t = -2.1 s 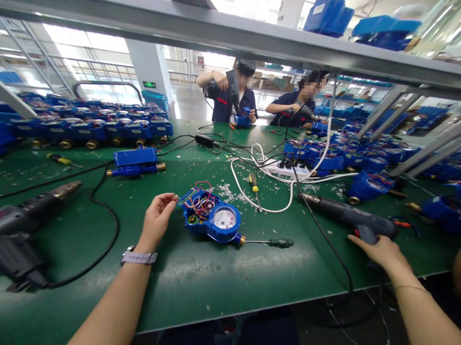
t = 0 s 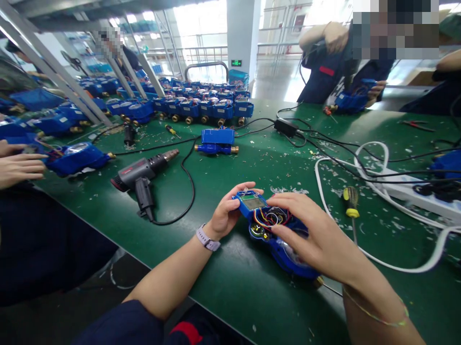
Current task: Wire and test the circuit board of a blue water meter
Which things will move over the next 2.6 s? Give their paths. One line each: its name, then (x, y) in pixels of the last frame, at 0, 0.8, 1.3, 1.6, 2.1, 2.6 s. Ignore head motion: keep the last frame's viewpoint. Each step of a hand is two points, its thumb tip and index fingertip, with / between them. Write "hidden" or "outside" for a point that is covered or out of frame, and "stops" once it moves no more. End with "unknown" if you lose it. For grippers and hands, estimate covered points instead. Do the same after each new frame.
blue water meter: (287, 247) (278, 250) (277, 255) (269, 255) (278, 251) (279, 251)
blue wired circuit board module: (250, 202) (247, 206) (249, 210) (250, 209) (257, 212) (256, 217)
left hand: (242, 202)/(254, 185) (246, 205)/(253, 190) (251, 207)/(248, 187) (250, 203)/(244, 185) (267, 227)/(255, 193) (269, 241)/(251, 192)
right hand: (271, 221)/(266, 206) (272, 214)/(262, 214) (262, 224)/(265, 210) (258, 221)/(269, 228) (274, 209)/(271, 214) (275, 211)/(267, 216)

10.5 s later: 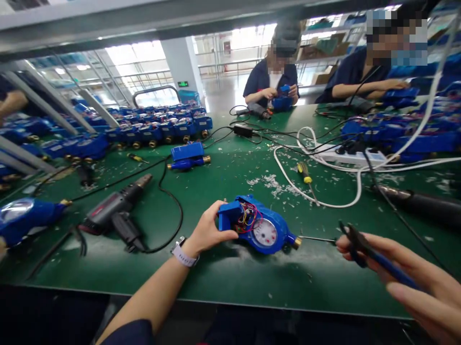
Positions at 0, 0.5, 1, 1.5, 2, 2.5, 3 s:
blue wired circuit board module: (230, 216) (228, 214) (231, 223) (234, 226) (234, 229) stops
blue-handled cutting pliers: (375, 254) (276, 243) (268, 240) (269, 244) (267, 243) (265, 239) (271, 239)
left hand: (241, 235)/(233, 209) (233, 233)/(231, 211) (235, 242)/(234, 217) (238, 247)/(236, 212) stops
right hand: (380, 276)/(357, 237) (274, 254)/(265, 223) (268, 242)/(262, 222) (269, 245)/(263, 223) (268, 245)/(262, 226) (270, 244)/(261, 228) (276, 243)/(262, 230)

